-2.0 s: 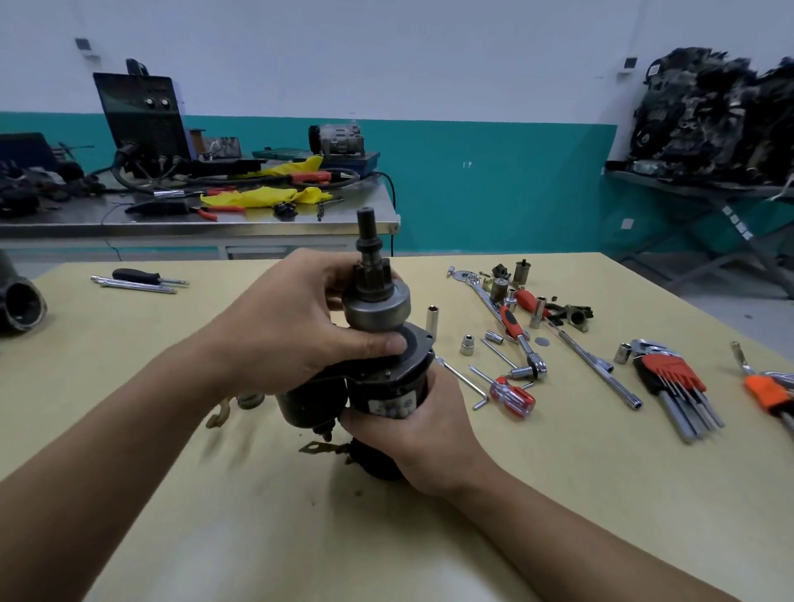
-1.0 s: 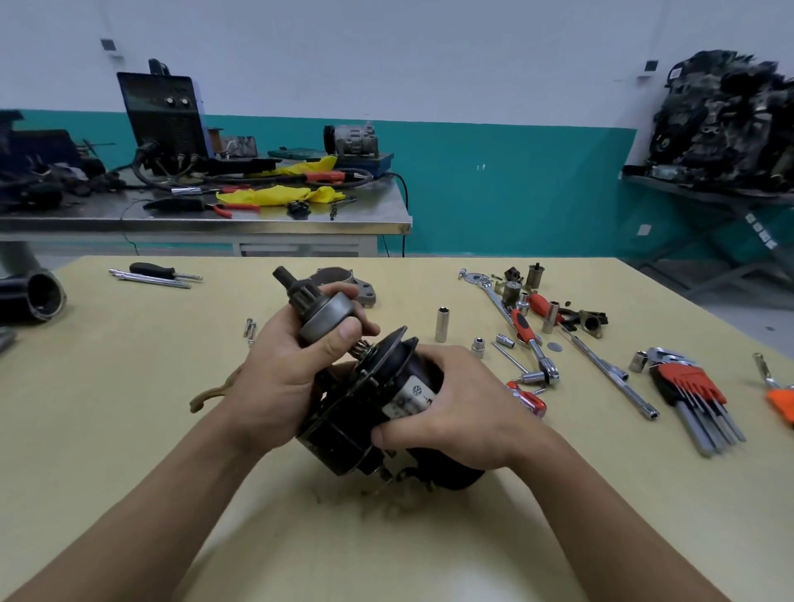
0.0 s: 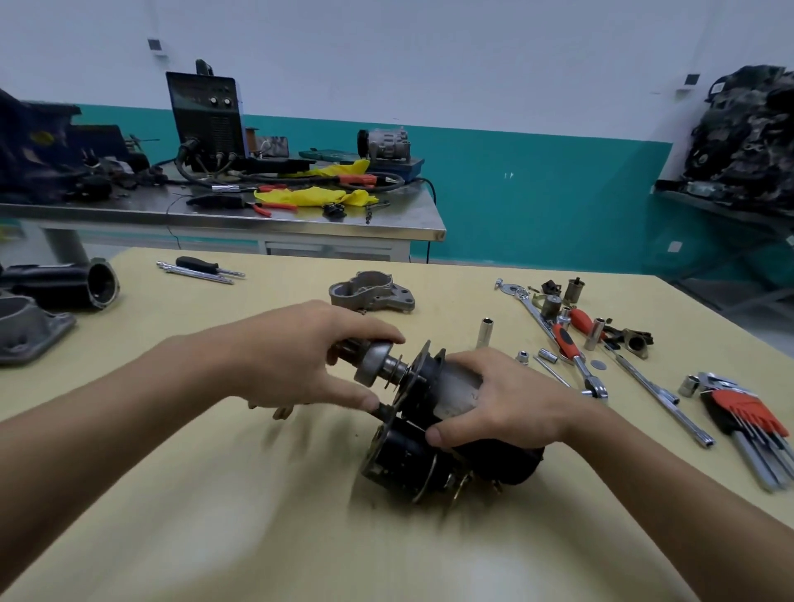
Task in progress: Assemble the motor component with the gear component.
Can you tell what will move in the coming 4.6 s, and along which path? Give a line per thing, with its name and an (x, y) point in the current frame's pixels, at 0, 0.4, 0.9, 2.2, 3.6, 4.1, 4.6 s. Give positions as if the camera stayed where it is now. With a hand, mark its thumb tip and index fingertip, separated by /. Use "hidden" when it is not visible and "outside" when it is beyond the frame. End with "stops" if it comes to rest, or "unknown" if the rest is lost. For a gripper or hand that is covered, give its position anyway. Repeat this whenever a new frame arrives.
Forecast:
black cylindrical motor body with white label: (481, 428) (486, 426) (494, 431) (473, 444) (465, 437) (456, 436) (450, 437)
pinion gear assembly with solenoid: (403, 391) (401, 404) (406, 407) (409, 418) (397, 409) (389, 408) (383, 407)
left hand: (380, 405)/(408, 336) (385, 409)/(394, 358) (386, 392)/(395, 359) (411, 430)/(418, 385) (352, 417)/(384, 363) (354, 420)/(351, 394) (346, 416)/(345, 394)
right hand: (428, 435)/(432, 400) (440, 452)/(427, 405) (443, 460)/(443, 405) (431, 481)/(419, 399) (423, 469)/(419, 404) (416, 473)/(412, 400) (413, 472)/(414, 397)

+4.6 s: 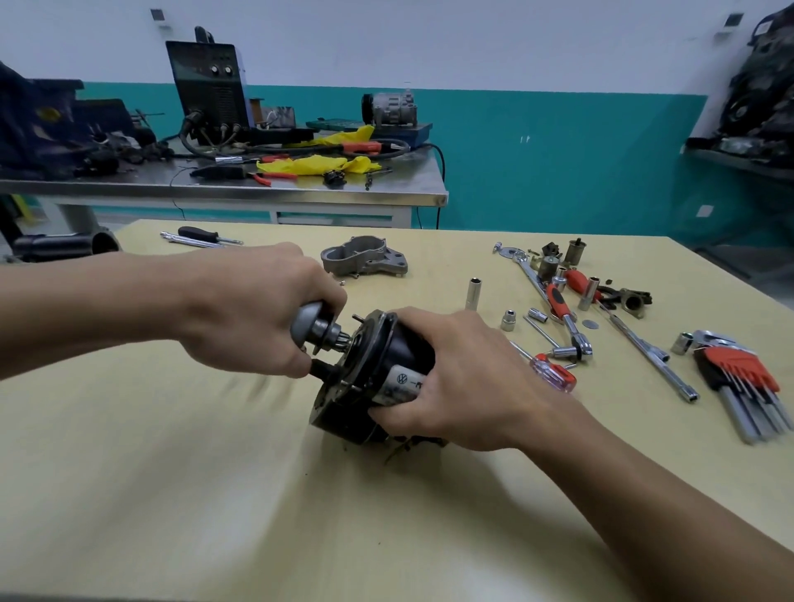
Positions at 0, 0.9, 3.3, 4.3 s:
pinion gear assembly with solenoid: (347, 354) (333, 359) (394, 303) (410, 301)
left hand: (312, 362)/(308, 340) (290, 365)/(283, 342) (377, 242)/(393, 118) (372, 282)/(377, 286)
right hand: (374, 414)/(380, 346) (367, 417)/(370, 347) (377, 356)/(401, 298) (378, 372)/(401, 299)

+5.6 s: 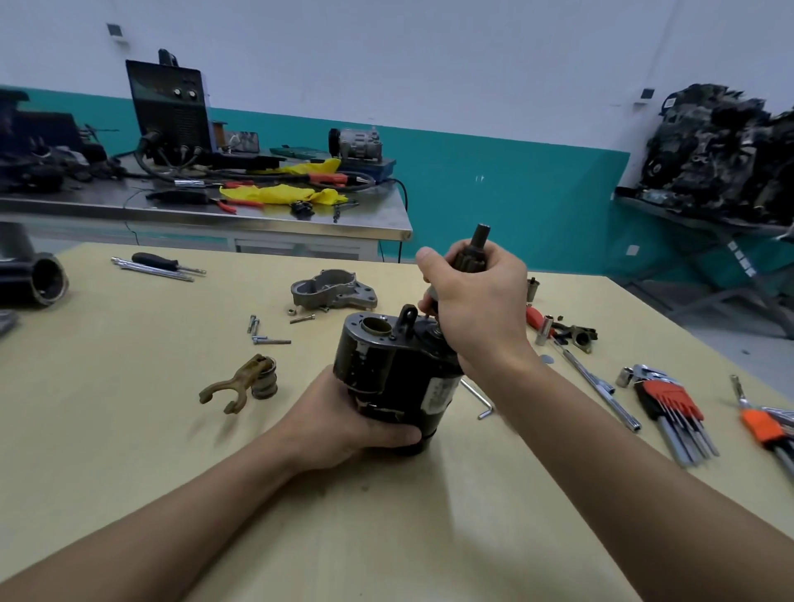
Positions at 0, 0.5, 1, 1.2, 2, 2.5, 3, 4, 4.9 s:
black cylindrical motor body with white label: (418, 407) (412, 414) (385, 377) (379, 382) (387, 389) (383, 391) (392, 380) (369, 345) (340, 366)
pinion gear assembly with solenoid: (428, 333) (426, 333) (446, 326) (437, 331) (452, 332) (446, 338) (456, 330) (527, 312) (404, 357)
left hand: (412, 437)/(413, 374) (395, 437)/(404, 367) (401, 379)/(374, 332) (409, 397)/(375, 339) (411, 383)/(375, 343) (396, 386)/(377, 346) (404, 391)/(373, 338) (377, 382)/(356, 301) (323, 400)/(339, 335)
right hand: (422, 247)/(445, 268) (410, 320)/(395, 285) (445, 301)/(425, 316) (432, 314)/(415, 324) (433, 323)/(455, 308) (423, 326)/(440, 321) (442, 316)/(449, 305) (545, 286)/(555, 298) (451, 349)/(476, 399)

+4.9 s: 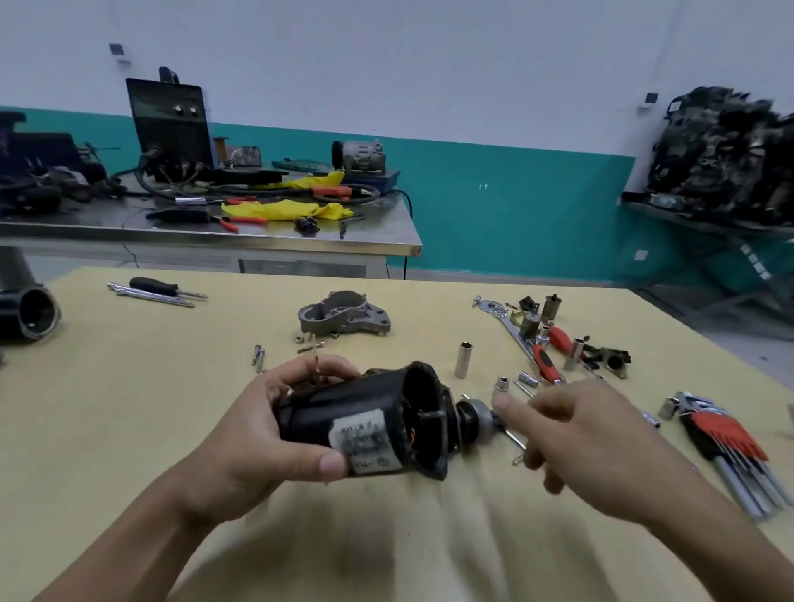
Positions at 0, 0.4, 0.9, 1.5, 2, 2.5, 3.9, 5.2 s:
black cylindrical motor body with white label: (362, 425) (399, 493) (349, 518) (346, 518) (367, 471) (362, 484) (333, 460) (336, 454)
pinion gear assembly with solenoid: (457, 423) (457, 423) (457, 423) (457, 423) (457, 423) (457, 423) (432, 407) (448, 345)
left hand: (345, 476)/(357, 382) (400, 537)/(400, 426) (346, 567)/(367, 452) (336, 547)/(367, 459) (368, 521)/(356, 380) (356, 526)/(369, 430) (342, 487)/(328, 410) (312, 435)/(340, 427)
right hand: (486, 394)/(518, 451) (447, 493)/(480, 523) (395, 500)/(393, 521) (399, 507)/(419, 543) (416, 457)/(434, 514) (402, 474)/(418, 542) (435, 379)/(432, 416) (447, 299)/(452, 327)

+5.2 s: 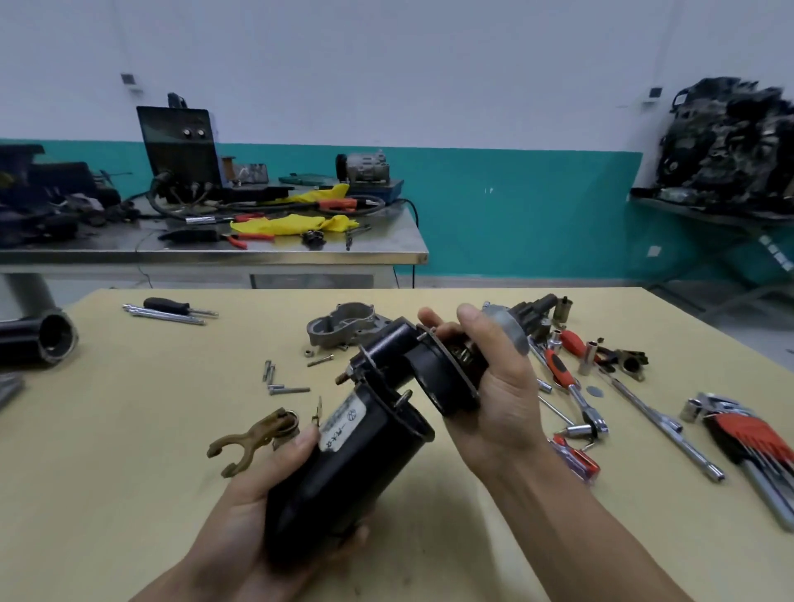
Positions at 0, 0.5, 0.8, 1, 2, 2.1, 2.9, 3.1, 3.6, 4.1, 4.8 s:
black cylindrical motor body with white label: (345, 472) (341, 477) (332, 489) (330, 486) (347, 483) (350, 485) (350, 490) (354, 488) (374, 496) (404, 461) (409, 456)
pinion gear assembly with solenoid: (453, 357) (426, 376) (419, 389) (415, 392) (443, 399) (444, 399) (444, 411) (443, 411) (434, 397) (413, 385) (412, 387)
left hand: (320, 453)/(349, 443) (330, 475)/(364, 442) (318, 447)/(371, 461) (315, 451)/(366, 466) (322, 551)/(372, 467) (324, 558)/(372, 465) (326, 576)/(374, 465) (342, 564)/(377, 451) (395, 557)/(365, 400) (423, 502)/(404, 396) (442, 467)/(380, 341)
right hand: (452, 310)/(457, 337) (407, 341)/(405, 359) (390, 359)/(401, 359) (388, 361)/(395, 366) (413, 365)/(415, 377) (413, 364)/(417, 378) (412, 381)/(413, 389) (408, 380)/(418, 392) (391, 375)/(405, 366) (361, 389)/(377, 355) (363, 398)/(383, 353)

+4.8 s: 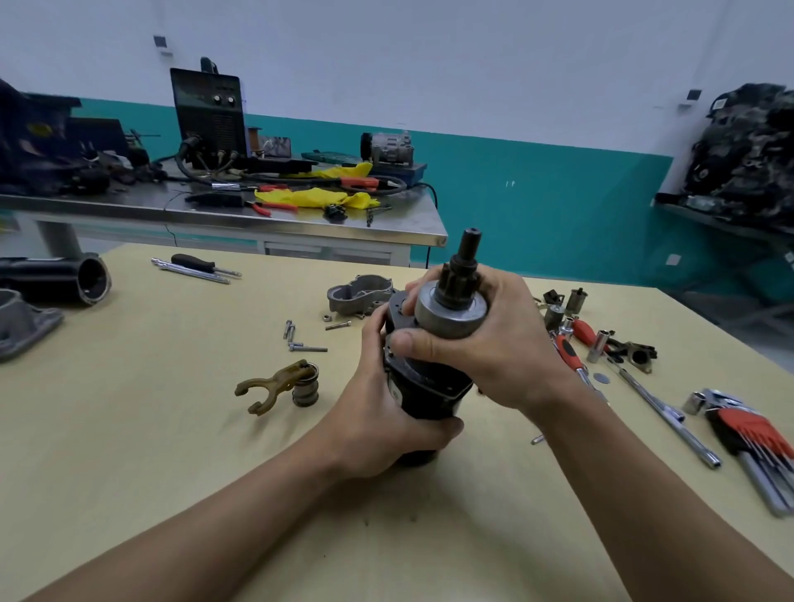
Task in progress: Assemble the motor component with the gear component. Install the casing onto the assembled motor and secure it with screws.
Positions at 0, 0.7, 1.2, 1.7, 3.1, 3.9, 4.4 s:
black cylindrical motor body with white label: (422, 412) (423, 411) (408, 410) (410, 414) (437, 422) (441, 421) (445, 421)
pinion gear assembly with solenoid: (437, 338) (436, 349) (426, 336) (419, 336) (443, 347) (448, 344) (452, 344)
brass-colored fork lever with plunger: (285, 381) (285, 381) (285, 381) (285, 381) (290, 383) (303, 358) (402, 308)
left hand: (452, 424)/(402, 305) (444, 439)/(396, 299) (401, 297)/(391, 304) (387, 308)/(389, 323) (294, 354)/(330, 343) (301, 357)/(324, 335) (381, 309)/(413, 281)
right hand: (391, 343)/(411, 307) (377, 424)/(404, 343) (371, 407)/(379, 367) (374, 411)/(378, 381) (412, 426)/(405, 375) stops

